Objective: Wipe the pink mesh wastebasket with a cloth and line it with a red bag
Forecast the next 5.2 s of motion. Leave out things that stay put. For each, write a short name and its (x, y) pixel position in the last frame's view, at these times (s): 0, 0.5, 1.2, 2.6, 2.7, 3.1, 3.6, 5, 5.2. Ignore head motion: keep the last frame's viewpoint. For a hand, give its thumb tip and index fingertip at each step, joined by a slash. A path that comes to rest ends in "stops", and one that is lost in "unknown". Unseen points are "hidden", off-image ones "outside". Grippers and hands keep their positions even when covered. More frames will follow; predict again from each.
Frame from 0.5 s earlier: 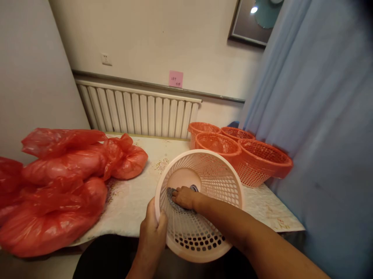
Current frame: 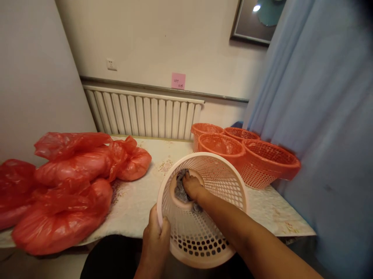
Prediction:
pink mesh wastebasket: (202, 209) (206, 212) (202, 211) (203, 214) (201, 211) (205, 213) (203, 214) (173, 211) (181, 216)
gray cloth: (182, 189) (188, 200) (179, 201) (183, 189) (188, 188) (182, 208) (188, 188) (230, 226) (222, 230)
left hand: (165, 216)/(164, 202) (169, 216)/(168, 203) (165, 218)/(164, 204) (164, 221)/(163, 206) (164, 220)/(163, 206) (166, 218)/(166, 204) (164, 221)/(163, 206) (142, 201)/(133, 196) (150, 201)/(137, 192)
right hand: (185, 183)/(184, 180) (187, 197)/(189, 192) (177, 188)/(175, 188) (182, 179)/(182, 178) (185, 178)/(187, 175) (176, 198)/(178, 195) (187, 173)/(187, 175) (238, 202)/(239, 197) (225, 203)/(226, 198)

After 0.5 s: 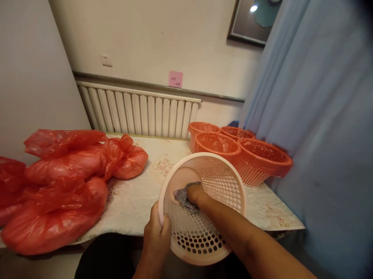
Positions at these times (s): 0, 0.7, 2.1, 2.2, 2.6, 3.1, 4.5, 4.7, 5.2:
pink mesh wastebasket: (202, 208) (198, 207) (198, 210) (197, 207) (200, 209) (199, 209) (169, 208) (177, 213) (177, 209)
gray cloth: (184, 198) (175, 199) (179, 186) (184, 185) (178, 205) (184, 185) (224, 221) (217, 225) (210, 227)
left hand: (165, 213)/(165, 200) (161, 214)/(161, 201) (160, 217)/(159, 203) (160, 217)/(159, 203) (162, 215)/(162, 201) (160, 218)/(159, 203) (138, 198)/(129, 194) (147, 198)/(133, 190) (188, 232)/(184, 217)
right hand: (183, 194)/(185, 190) (173, 186)/(172, 185) (179, 177)/(178, 176) (182, 175)/(183, 172) (172, 195)/(174, 192) (184, 170)/(184, 173) (233, 198)/(234, 193) (221, 199)/(221, 195) (217, 200)/(217, 195)

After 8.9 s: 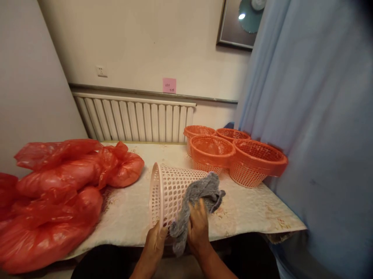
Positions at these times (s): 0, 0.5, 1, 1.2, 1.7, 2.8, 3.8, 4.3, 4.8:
gray cloth: (195, 200) (174, 193) (175, 195) (175, 197) (178, 198) (195, 201) (186, 196) (198, 206) (172, 194)
left hand: (168, 224)/(175, 217) (164, 224)/(174, 219) (171, 248)/(180, 232) (170, 245)/(178, 227) (175, 195)/(181, 192) (171, 198)/(178, 193) (165, 207)/(174, 201) (166, 211)/(175, 204) (164, 216)/(175, 212)
right hand: (192, 218)/(187, 202) (171, 204)/(161, 193) (166, 180)/(159, 181) (169, 183)/(160, 178) (175, 188)/(168, 179) (192, 218)/(187, 203) (187, 180)/(181, 172) (201, 212)/(199, 198) (167, 206)/(162, 193)

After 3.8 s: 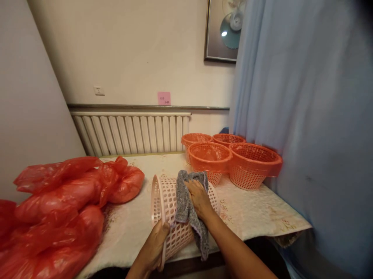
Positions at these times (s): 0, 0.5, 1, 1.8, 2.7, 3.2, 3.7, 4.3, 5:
gray cloth: (189, 205) (202, 214) (174, 205) (177, 209) (208, 209) (174, 207) (203, 206) (189, 209) (188, 207)
left hand: (168, 219)/(177, 212) (169, 223)/(178, 215) (168, 228)/(178, 223) (172, 201)/(180, 198) (171, 211)/(178, 204) (169, 216)/(178, 208) (172, 225)/(183, 216) (174, 227)/(184, 216) (172, 234)/(184, 224)
right hand: (188, 189)/(181, 182) (205, 221)/(202, 206) (171, 218)/(164, 205) (175, 206)/(168, 195) (209, 215)/(204, 200) (173, 217)/(164, 206) (202, 188)/(195, 181) (191, 231)/(183, 217) (187, 189)/(180, 182)

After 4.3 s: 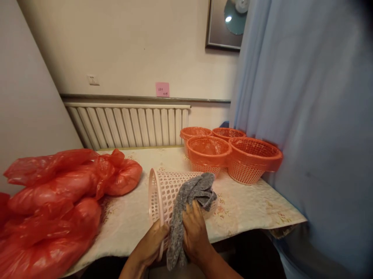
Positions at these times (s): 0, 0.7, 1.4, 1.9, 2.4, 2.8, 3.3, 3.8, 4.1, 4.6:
gray cloth: (185, 203) (185, 201) (177, 201) (171, 202) (182, 205) (207, 202) (175, 203) (170, 202) (171, 199) (172, 184)
left hand: (169, 221)/(180, 210) (168, 228)/(180, 218) (163, 206)/(175, 202) (161, 215)/(174, 211) (164, 223)/(179, 221) (164, 228)/(179, 224) (166, 231)/(178, 222) (162, 235)/(177, 221) (178, 249)/(182, 228) unknown
right hand: (187, 225)/(179, 210) (184, 183)/(177, 176) unknown

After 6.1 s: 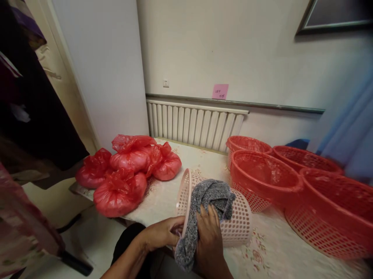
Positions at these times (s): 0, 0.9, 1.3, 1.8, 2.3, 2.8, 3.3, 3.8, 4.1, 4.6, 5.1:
pink mesh wastebasket: (213, 215) (208, 209) (207, 208) (207, 209) (208, 209) (204, 209) (205, 210) (206, 211) (206, 211) (207, 214) (206, 215)
gray cloth: (203, 208) (198, 201) (228, 214) (213, 215) (195, 199) (224, 217) (221, 219) (193, 201) (196, 204) (203, 206) (239, 232)
left hand: (189, 248)/(202, 224) (195, 190)/(202, 191) (196, 192)/(203, 193) (193, 194)/(202, 197) (191, 197)/(198, 199) (190, 202)/(198, 203) (189, 208)/(199, 210) (187, 209)/(197, 209) (186, 215)/(198, 216) (195, 199)/(203, 199) (194, 203)/(201, 204)
right hand: (196, 226)/(193, 212) (198, 210)/(194, 196) (230, 208)/(228, 195) (204, 236)/(201, 219) (197, 202)/(192, 191) (227, 200)/(223, 188) (214, 236)/(210, 219) (195, 204)/(190, 191) (200, 194)/(194, 183) (207, 202)/(202, 190) (238, 230)/(238, 215)

